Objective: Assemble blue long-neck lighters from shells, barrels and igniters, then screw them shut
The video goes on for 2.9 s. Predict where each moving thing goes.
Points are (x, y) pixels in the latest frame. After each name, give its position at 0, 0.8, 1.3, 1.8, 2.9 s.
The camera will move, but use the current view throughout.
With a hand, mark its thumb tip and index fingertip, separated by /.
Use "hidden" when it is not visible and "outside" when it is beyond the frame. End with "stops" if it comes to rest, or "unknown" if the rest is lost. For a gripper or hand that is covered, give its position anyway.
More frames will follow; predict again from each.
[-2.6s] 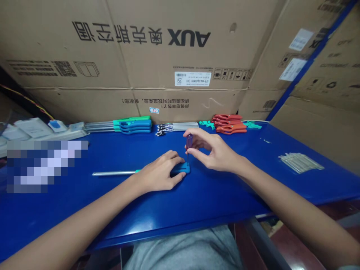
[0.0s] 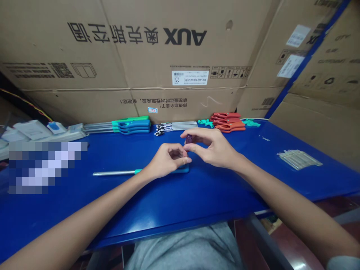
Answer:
left hand: (193, 161)/(186, 160) (194, 161)/(185, 160) (192, 160)/(184, 162) (186, 178)/(184, 166) (185, 167)/(184, 165)
right hand: (188, 146)/(181, 142) (190, 145)/(181, 140) (184, 151)/(183, 144) (193, 157)/(192, 161) (187, 157)/(189, 162)

